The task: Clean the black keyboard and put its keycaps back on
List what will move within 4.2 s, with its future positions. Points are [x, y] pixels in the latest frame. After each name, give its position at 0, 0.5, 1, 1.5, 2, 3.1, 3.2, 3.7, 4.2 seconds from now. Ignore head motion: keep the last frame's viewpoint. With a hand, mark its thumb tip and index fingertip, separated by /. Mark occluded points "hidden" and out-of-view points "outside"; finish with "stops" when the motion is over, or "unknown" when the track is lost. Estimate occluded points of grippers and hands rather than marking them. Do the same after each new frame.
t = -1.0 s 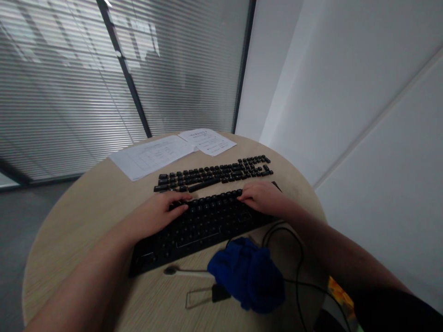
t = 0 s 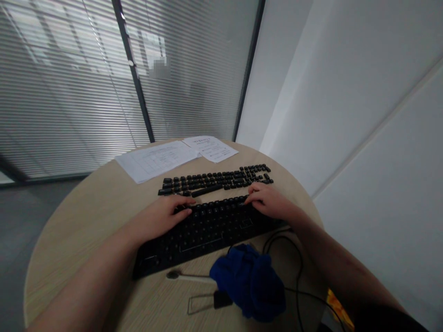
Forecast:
small black keycap: hidden hidden [241, 167] [240, 161] [253, 195] [250, 199] [248, 199] [251, 198] [252, 197]
right hand: [254, 202]/[245, 205] [249, 166]/[246, 167] [243, 169]/[240, 168] [242, 163]/[240, 162] [256, 197]/[253, 195] [254, 204]/[249, 204] [254, 205]/[249, 205] [253, 203]/[250, 202] [252, 203]/[255, 207]

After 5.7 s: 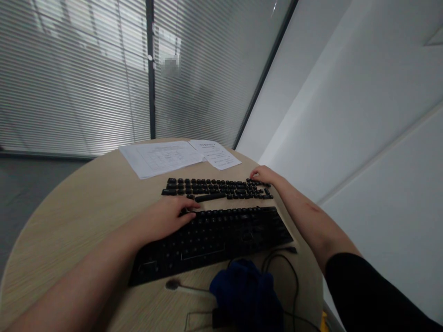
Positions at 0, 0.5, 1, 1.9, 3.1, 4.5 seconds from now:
small black keycap: [249, 180] [244, 178] [251, 179] [258, 210] stops
right hand: [253, 178]/[251, 179] [247, 178]/[244, 179] [253, 182]/[250, 179] [262, 216]/[258, 215] stops

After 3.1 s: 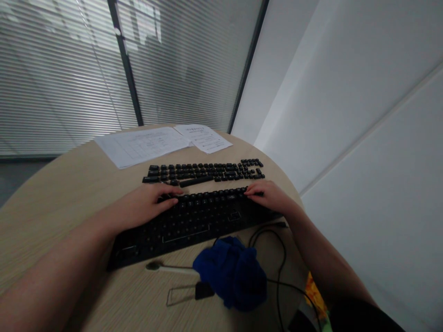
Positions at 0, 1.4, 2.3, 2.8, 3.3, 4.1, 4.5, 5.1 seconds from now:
small black keycap: hidden hidden [242, 162] [240, 160] [259, 145] [254, 186] [249, 187] [247, 187]
left hand: [177, 200]/[184, 194] [176, 200]/[184, 193] [194, 213]/[200, 206] [190, 213]/[194, 209] [191, 212]/[197, 206] [193, 205]/[196, 198] [191, 204]/[195, 197] [190, 207]/[198, 203]
right hand: [248, 196]/[244, 198] [247, 196]/[243, 197] [247, 159]/[243, 158] [243, 161]/[240, 161] [259, 147]/[258, 144] [255, 190]/[250, 180] [251, 194]/[246, 184] [251, 196]/[244, 184]

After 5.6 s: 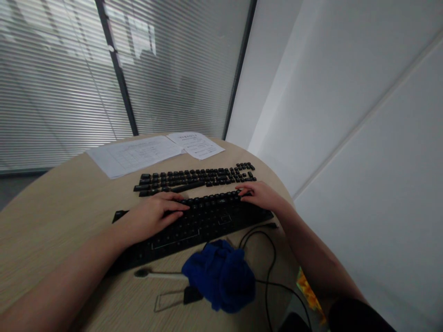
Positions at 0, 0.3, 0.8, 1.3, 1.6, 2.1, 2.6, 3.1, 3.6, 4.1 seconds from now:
small black keycap: hidden hidden hidden hidden hidden [238, 165] [238, 165] [236, 165] [243, 146] [248, 187]
left hand: [182, 213]/[189, 211] [182, 212]/[190, 207] [184, 213]/[189, 210] [179, 211]/[185, 210] [180, 208]/[184, 203] [181, 208]/[184, 202] [182, 207]/[186, 201] [182, 210]/[187, 201] [183, 209]/[186, 202] [181, 217]/[180, 209]
right hand: [242, 200]/[234, 189] [244, 197]/[237, 188] [261, 179]/[254, 179] [245, 145]/[239, 143] [240, 145]/[235, 144] [240, 155]/[234, 153] [239, 163]/[236, 162] [238, 165]/[234, 166] [242, 147]/[240, 145] [251, 188]/[249, 183]

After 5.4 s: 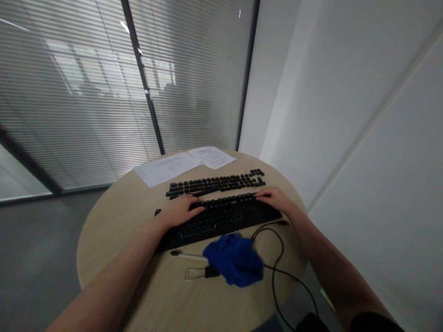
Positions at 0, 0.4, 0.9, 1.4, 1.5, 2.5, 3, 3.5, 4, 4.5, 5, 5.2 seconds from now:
small black keycap: hidden hidden hidden hidden hidden hidden [252, 169] [252, 169] [251, 171] [255, 163] [270, 176] [265, 184]
left hand: [204, 207]/[202, 204] [204, 207]/[201, 203] [204, 207]/[202, 204] [203, 207]/[202, 203] [203, 207]/[202, 204] [196, 209]/[198, 203] [195, 209]/[198, 203] [196, 208]/[199, 203] [193, 205]/[196, 202] [195, 209]/[200, 204] [197, 206]/[201, 203] [193, 201]/[196, 200]
right hand: [256, 198]/[254, 198] [257, 197]/[254, 197] [257, 198]/[255, 197] [257, 199]/[256, 199] [257, 198]/[256, 199] [263, 189]/[261, 191] [262, 189]/[260, 192] [261, 170]/[259, 169] [254, 172]/[250, 171] [255, 165]/[253, 163] [269, 178]/[268, 175] [265, 187]/[265, 184]

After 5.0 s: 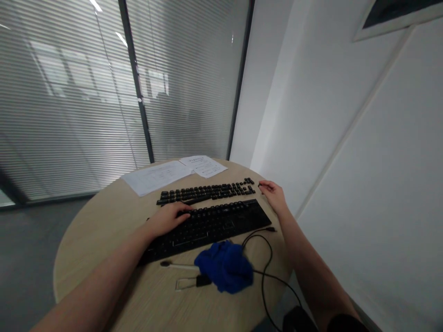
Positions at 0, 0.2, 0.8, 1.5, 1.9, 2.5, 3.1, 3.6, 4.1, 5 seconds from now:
small black keycap: [260, 185] [255, 192] [251, 202] [250, 201] [250, 202] hidden hidden hidden hidden hidden
small black keycap: hidden hidden hidden hidden hidden hidden hidden [248, 180] [247, 179] [256, 197]
left hand: [190, 214]/[194, 211] [186, 210]/[188, 208] [173, 199]/[171, 200] [174, 200]/[173, 201] [175, 201]/[174, 201] [173, 200]/[174, 200] [178, 204]/[181, 203] [181, 209]/[186, 209] [181, 211]/[186, 210] [171, 201]/[173, 200]
right hand: [259, 187]/[258, 184] [255, 196]/[256, 192] [252, 206]/[250, 203] [252, 206]/[250, 205] [252, 206]/[249, 204] [260, 200]/[254, 201] [256, 188]/[249, 188] [249, 178]/[250, 177] [247, 179]/[247, 177] [257, 200]/[255, 197]

